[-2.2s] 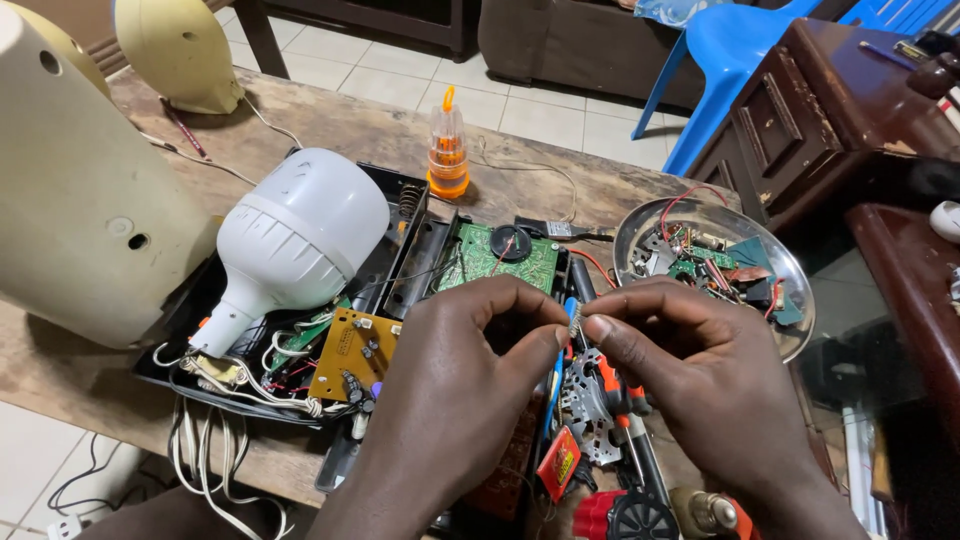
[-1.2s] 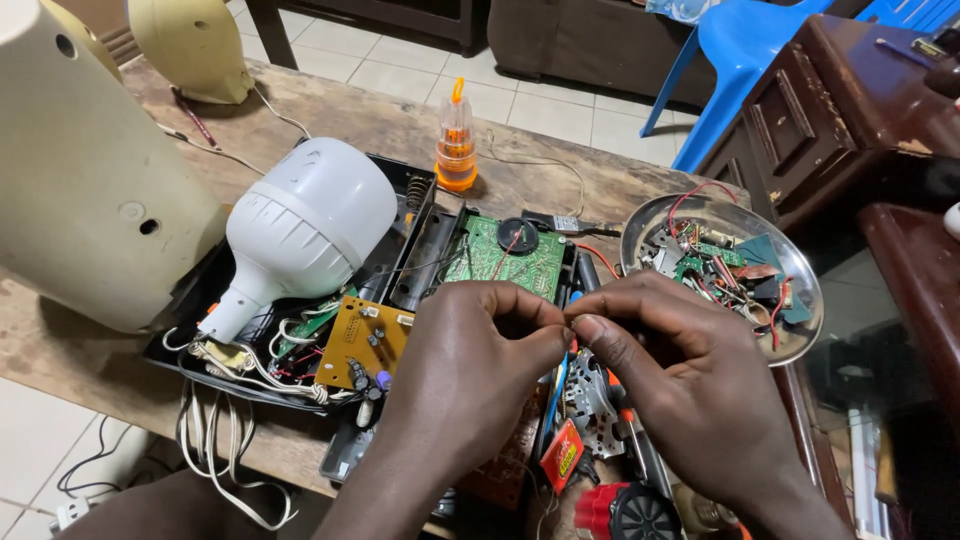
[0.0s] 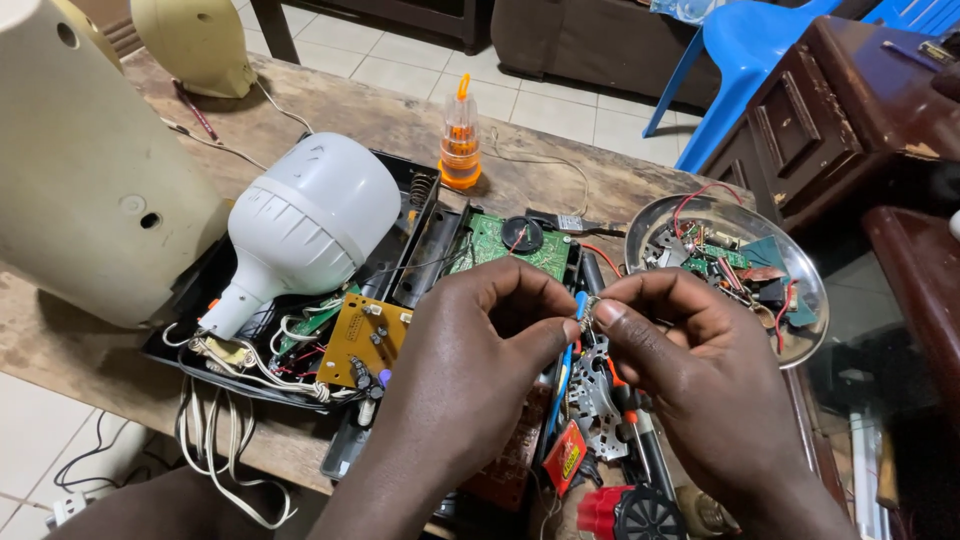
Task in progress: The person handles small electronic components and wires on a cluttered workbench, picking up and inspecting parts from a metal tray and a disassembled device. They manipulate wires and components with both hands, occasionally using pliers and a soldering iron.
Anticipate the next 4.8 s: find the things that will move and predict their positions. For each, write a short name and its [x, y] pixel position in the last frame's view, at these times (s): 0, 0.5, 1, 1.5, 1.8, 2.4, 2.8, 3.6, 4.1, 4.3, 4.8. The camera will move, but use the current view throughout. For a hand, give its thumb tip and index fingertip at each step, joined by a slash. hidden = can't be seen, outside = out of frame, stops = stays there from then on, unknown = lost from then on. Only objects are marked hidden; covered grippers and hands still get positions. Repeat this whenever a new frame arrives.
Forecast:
thin wire with small metal component: [586, 316] [583, 319] [585, 317] [583, 314] [585, 318] [591, 320] [595, 318] [608, 316] [588, 350] [655, 339] [662, 341]
left hand: [576, 320]/[575, 316] [579, 322]/[581, 323] [586, 320]/[586, 332] [567, 304]/[570, 315] [581, 310]/[579, 318] [575, 328]/[580, 337] [575, 314]/[580, 308] [579, 327]/[585, 326] [556, 305]/[566, 320] [565, 303]/[574, 282] [561, 316]/[575, 312]
right hand: [599, 311]/[602, 316] [592, 309]/[597, 318] [594, 312]/[579, 306] [596, 320]/[581, 320] [590, 321]/[587, 326] [605, 312]/[613, 313] [619, 321]/[619, 324] [629, 319]/[607, 291] [635, 368]/[587, 356] [701, 308]/[681, 286] [722, 321]/[729, 327]

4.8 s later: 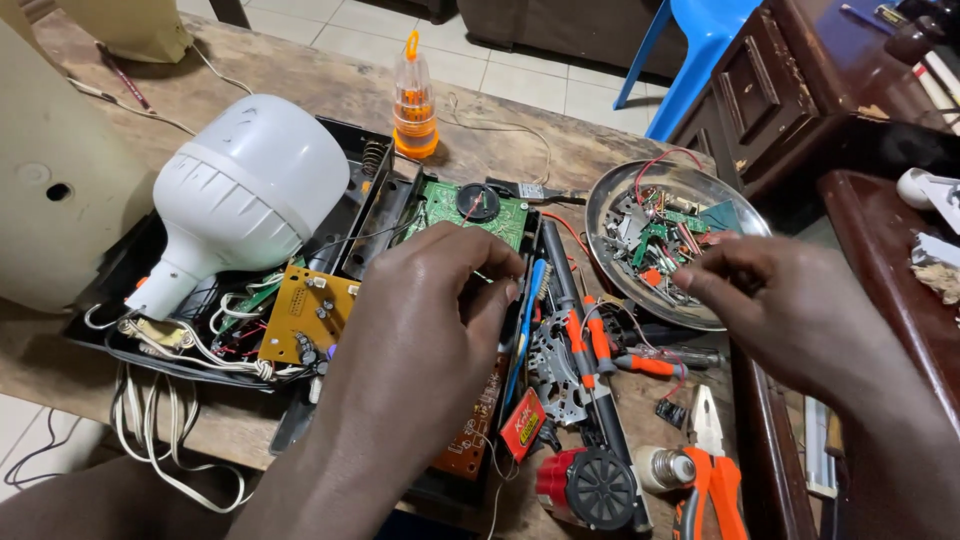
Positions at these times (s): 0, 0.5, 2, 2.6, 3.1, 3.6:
thin wire with small metal component: [618, 307] [601, 278] [578, 278] [562, 277] [544, 282] [567, 308]
left hand: [506, 282]/[521, 278] [514, 293]/[510, 289] [497, 255]/[499, 244] [519, 261]/[523, 221] [519, 282]/[535, 265] [548, 291]/[547, 291]
right hand: [675, 285]/[683, 291] [660, 302]/[647, 301] [599, 282]/[598, 279] [585, 282]/[579, 270] [559, 292]/[557, 282] [577, 322]/[563, 308]

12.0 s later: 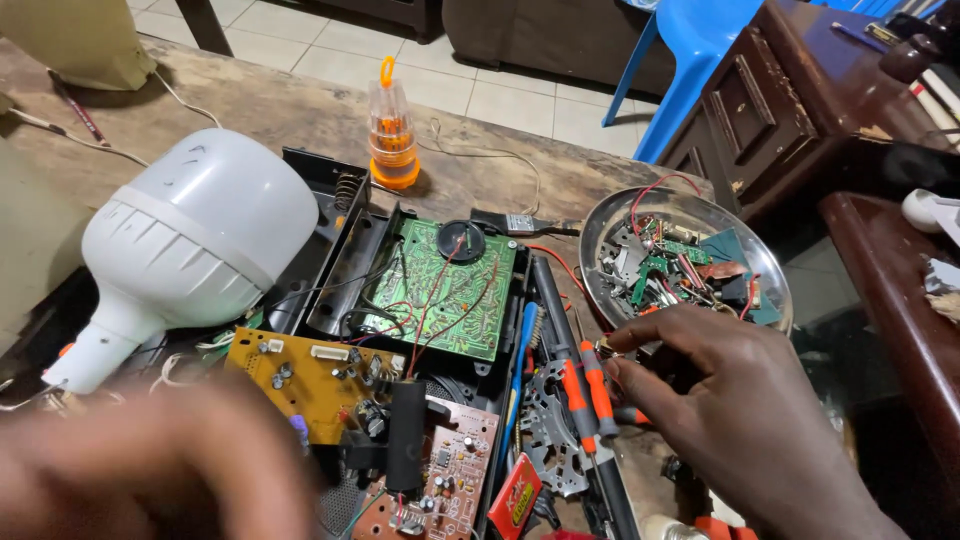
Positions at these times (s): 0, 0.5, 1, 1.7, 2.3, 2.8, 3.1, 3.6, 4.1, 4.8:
thin wire with small metal component: [603, 348] [603, 346] [576, 438] [597, 388] [531, 343] [523, 378] stops
right hand: [616, 364]/[614, 351] [612, 360]/[613, 352] [597, 463]/[591, 416] [638, 380]/[650, 396] [550, 365]/[542, 329] [531, 383]/[552, 349] [536, 378]/[558, 347] [539, 383]/[558, 355] [541, 387]/[559, 356] [538, 383]/[539, 390]

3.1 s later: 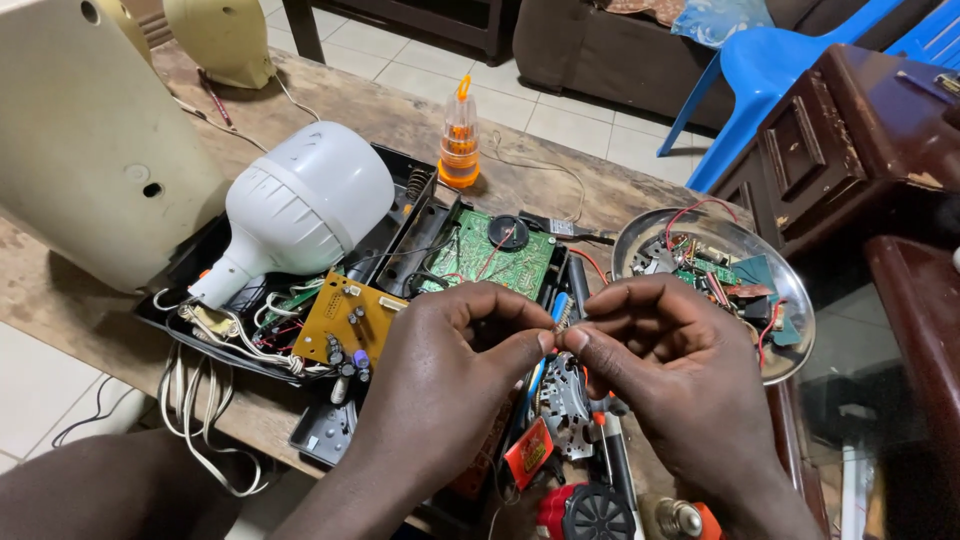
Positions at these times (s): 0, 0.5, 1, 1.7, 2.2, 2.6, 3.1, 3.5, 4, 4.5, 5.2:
right hand: [567, 335]/[588, 314] [569, 339]/[588, 320] [571, 341]/[588, 321] [569, 341]/[568, 348] [563, 345]/[565, 349] [568, 352]/[566, 346] [571, 347]/[565, 338] [566, 349]/[565, 346] [570, 347]/[569, 349] [575, 346]/[561, 348] [567, 355]/[557, 358]

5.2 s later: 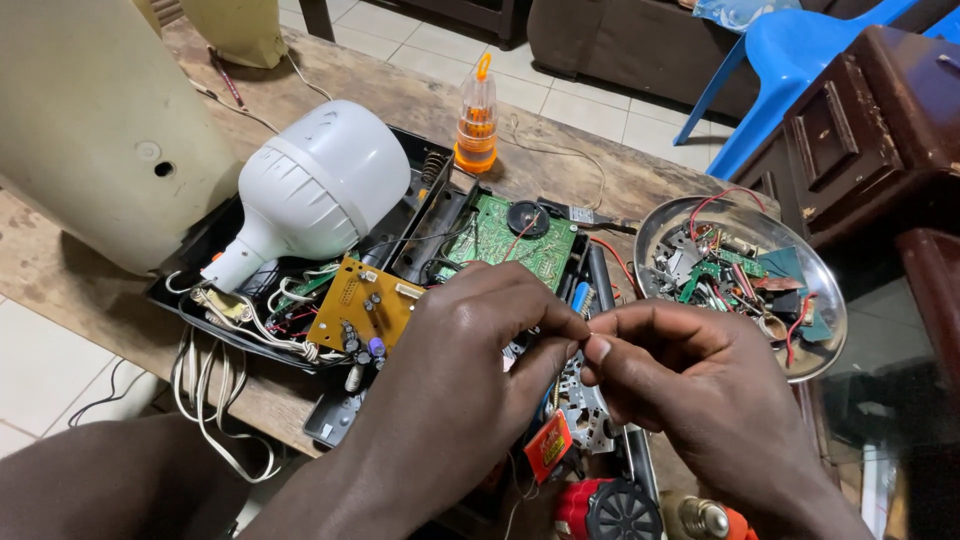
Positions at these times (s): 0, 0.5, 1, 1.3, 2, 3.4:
left hand: [580, 338]/[583, 343] [574, 349]/[566, 345] [565, 342]/[563, 334] [573, 329]/[567, 334] [569, 332]/[553, 352] [572, 330]/[561, 336]
right hand: [590, 347]/[579, 350] [588, 346]/[585, 352] [581, 358]/[579, 338] [629, 304]/[582, 341] [595, 347]/[588, 360] [597, 331]/[586, 354]

